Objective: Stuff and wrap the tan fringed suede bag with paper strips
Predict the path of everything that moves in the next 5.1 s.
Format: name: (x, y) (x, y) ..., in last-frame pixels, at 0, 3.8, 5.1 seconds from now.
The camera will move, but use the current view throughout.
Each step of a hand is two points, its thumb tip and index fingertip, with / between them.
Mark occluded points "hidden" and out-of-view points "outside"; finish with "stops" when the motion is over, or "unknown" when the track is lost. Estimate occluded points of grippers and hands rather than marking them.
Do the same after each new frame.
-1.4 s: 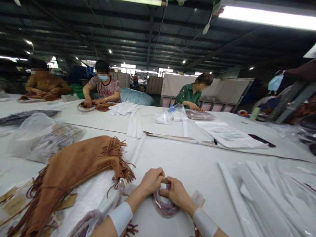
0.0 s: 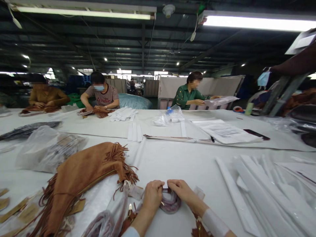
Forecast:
left hand: (160, 186)/(166, 185) (160, 186)/(157, 180) (162, 182)/(161, 185)
right hand: (169, 185)/(167, 192) (188, 212)/(187, 223) (163, 183)/(165, 193)

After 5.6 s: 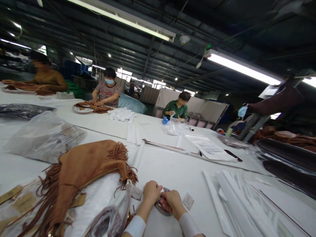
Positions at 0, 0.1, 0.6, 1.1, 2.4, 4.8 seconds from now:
tan fringed suede bag with coiled strap: (163, 209) (163, 209) (161, 209) (162, 204) (164, 211) (176, 222)
left hand: (160, 185)/(158, 190) (160, 185)/(158, 190) (160, 185)/(158, 189) (161, 187)/(160, 191) (159, 194)/(158, 193) (170, 202)/(168, 197)
right hand: (160, 189)/(160, 196) (160, 189)/(160, 196) (162, 195)/(164, 195) (167, 194)/(164, 187) (167, 194)/(164, 190) unknown

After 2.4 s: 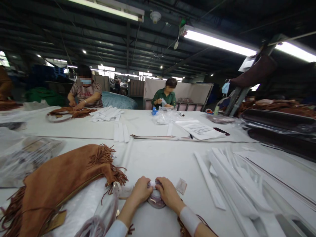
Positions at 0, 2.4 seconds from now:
tan fringed suede bag with coiled strap: (157, 202) (165, 212)
left hand: (150, 186)/(150, 185) (157, 193)/(155, 189)

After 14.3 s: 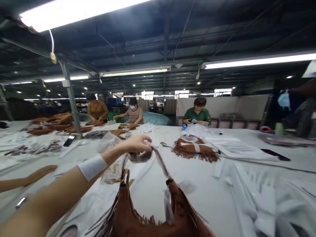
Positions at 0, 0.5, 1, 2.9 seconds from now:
tan fringed suede bag with coiled strap: (151, 227) outside hidden outside
left hand: (151, 147)/(152, 141) (168, 176)/(172, 151) outside/(182, 187) (122, 197)/(127, 191)

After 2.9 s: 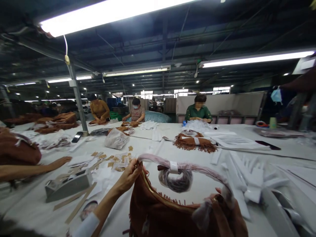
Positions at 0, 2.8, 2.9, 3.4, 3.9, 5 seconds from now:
tan fringed suede bag with coiled strap: (175, 221) (175, 183) (178, 185) (178, 190) (176, 189) (173, 187)
left hand: (142, 165)/(144, 164) (169, 155)/(168, 154) (171, 156)/(169, 155) (170, 155)/(169, 154) (172, 154)/(170, 150) (167, 192)/(168, 186)
right hand: (214, 201)/(217, 190) (192, 161)/(195, 164) (192, 164)/(196, 165) (189, 169)/(189, 171) (193, 164)/(192, 168) (187, 191)/(186, 185)

